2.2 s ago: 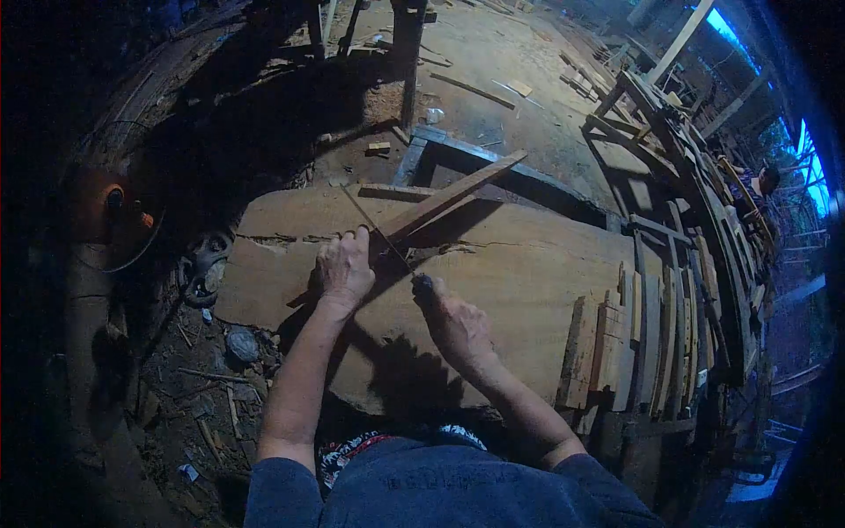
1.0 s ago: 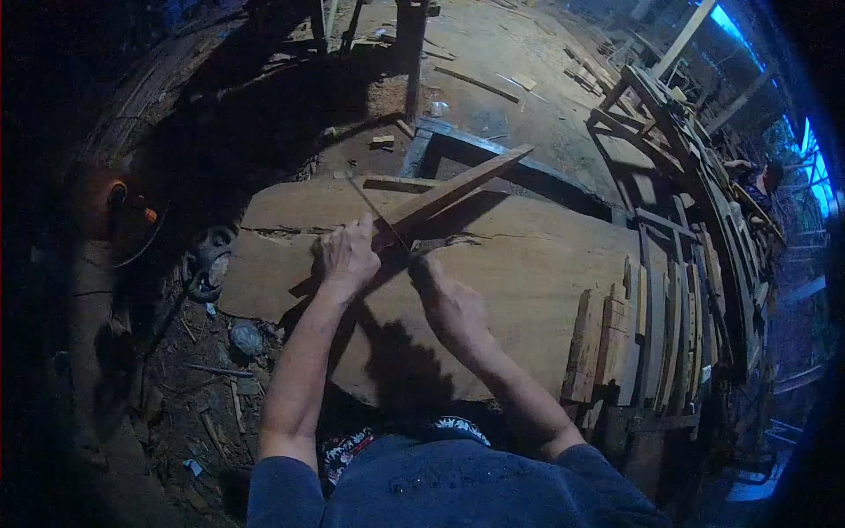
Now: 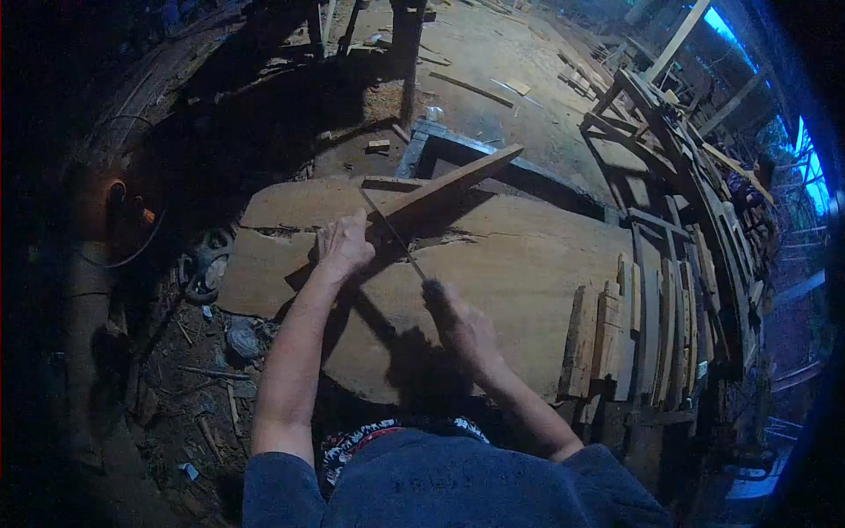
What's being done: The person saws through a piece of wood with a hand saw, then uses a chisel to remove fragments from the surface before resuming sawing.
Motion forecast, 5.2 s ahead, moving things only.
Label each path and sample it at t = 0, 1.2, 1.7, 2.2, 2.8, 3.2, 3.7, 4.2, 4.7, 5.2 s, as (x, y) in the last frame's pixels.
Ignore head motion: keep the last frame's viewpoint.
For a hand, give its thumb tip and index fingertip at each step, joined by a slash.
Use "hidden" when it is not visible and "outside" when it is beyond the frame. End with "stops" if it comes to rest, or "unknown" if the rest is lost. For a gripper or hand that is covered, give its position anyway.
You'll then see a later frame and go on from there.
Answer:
hand saw: (403, 248) (419, 265) (441, 295) (439, 300) (412, 261) (407, 250) (445, 235) (410, 227) (359, 197) (355, 196)
tapered wooden plank: (408, 207) (411, 213) (418, 240) (414, 239) (399, 214) (401, 207) (377, 168) (381, 189) stops
left hand: (358, 243)/(358, 226) (360, 244)/(360, 230) (376, 258)/(372, 249) (374, 256)/(372, 244) (363, 219)/(350, 201) (356, 204)/(350, 221) (350, 188)/(335, 181) (345, 206)/(337, 196) (338, 192)/(333, 191) (340, 191)/(332, 188)
right hand: (435, 304)/(438, 293) (455, 317)/(464, 307) (496, 341)/(505, 329) (480, 360)/(487, 345) (441, 331)/(445, 314) (431, 318)/(435, 306) (461, 313)/(457, 303) (431, 298)/(432, 282) (384, 252)/(389, 245) (377, 247)/(384, 235)

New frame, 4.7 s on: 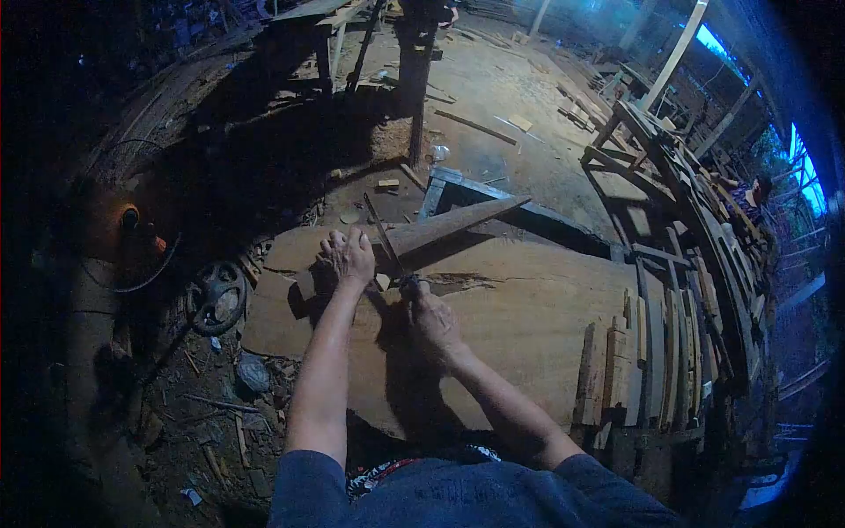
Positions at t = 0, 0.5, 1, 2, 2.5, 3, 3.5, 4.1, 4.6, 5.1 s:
right hand: (414, 300)/(418, 293) (406, 294)/(412, 283) (408, 287)/(410, 281) (409, 286)/(413, 280) (414, 301)/(418, 290) (411, 299)/(417, 292) (413, 301)/(417, 295) (410, 286)/(412, 278) (407, 281)/(408, 272) (416, 294)/(415, 282)

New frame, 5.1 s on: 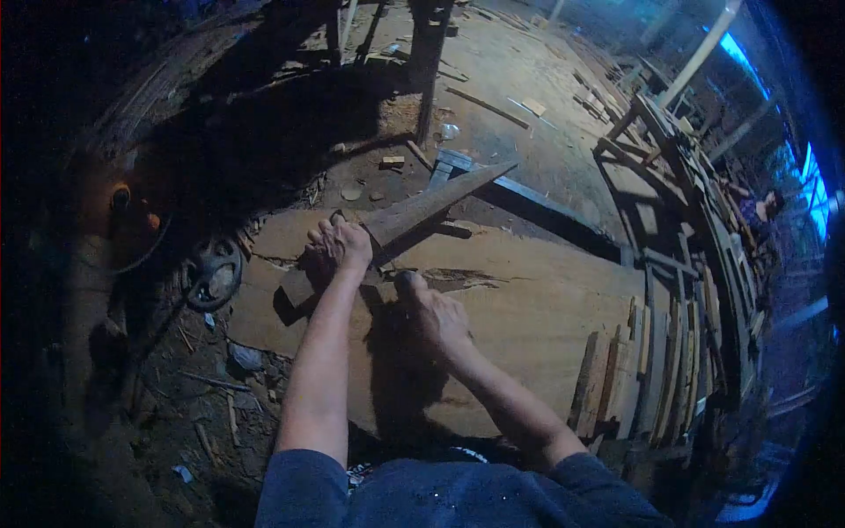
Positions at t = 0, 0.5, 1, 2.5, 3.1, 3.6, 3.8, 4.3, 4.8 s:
hand saw: (375, 246) (378, 246) (380, 252) (368, 260) (371, 259) (378, 263) (372, 259) stops
right hand: (413, 294)/(413, 280) (413, 294)/(415, 283) (414, 306)/(417, 288) (402, 316)/(407, 299) (401, 305)/(402, 286) (392, 325)/(410, 298) (387, 321)/(405, 293) (393, 311)/(405, 292) (390, 314)/(404, 292)

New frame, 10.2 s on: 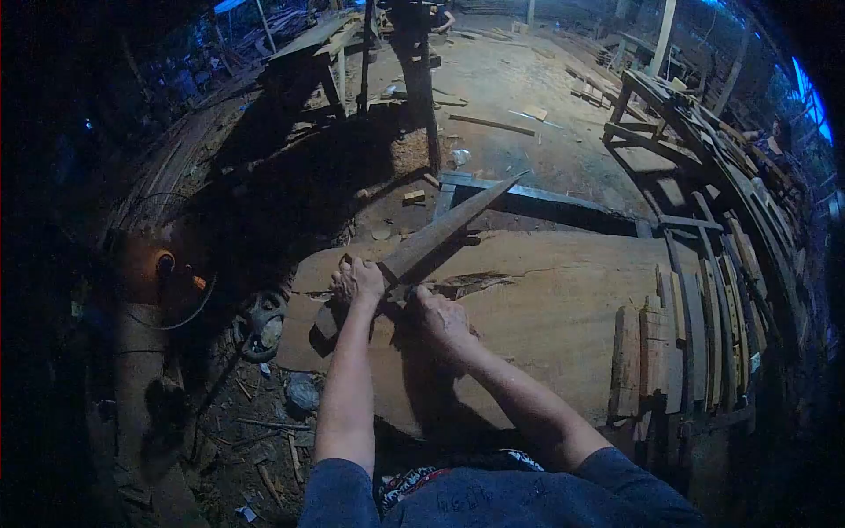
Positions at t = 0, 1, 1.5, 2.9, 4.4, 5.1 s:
right hand: (419, 308)/(422, 297) (413, 322)/(415, 306) (405, 305)/(407, 291) (400, 315)/(415, 299) (398, 304)/(408, 293) (409, 327)/(420, 312)

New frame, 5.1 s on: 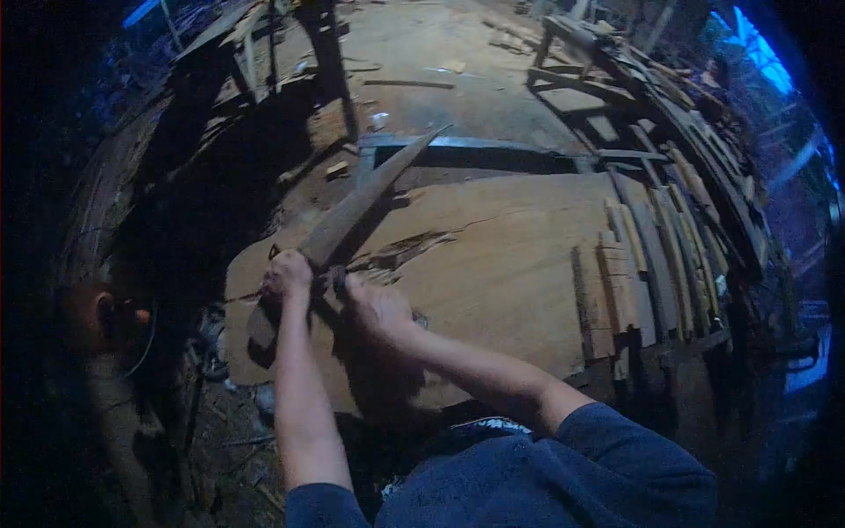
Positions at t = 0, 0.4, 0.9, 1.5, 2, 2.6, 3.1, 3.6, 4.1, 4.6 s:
right hand: (351, 311)/(360, 292) (354, 302)/(358, 290) (343, 294)/(347, 279) (354, 304)/(359, 291) (355, 300)/(354, 287) (343, 287)/(346, 277) (333, 290)/(340, 272) (341, 284)/(348, 275) (337, 283)/(346, 273) (332, 285)/(347, 273)

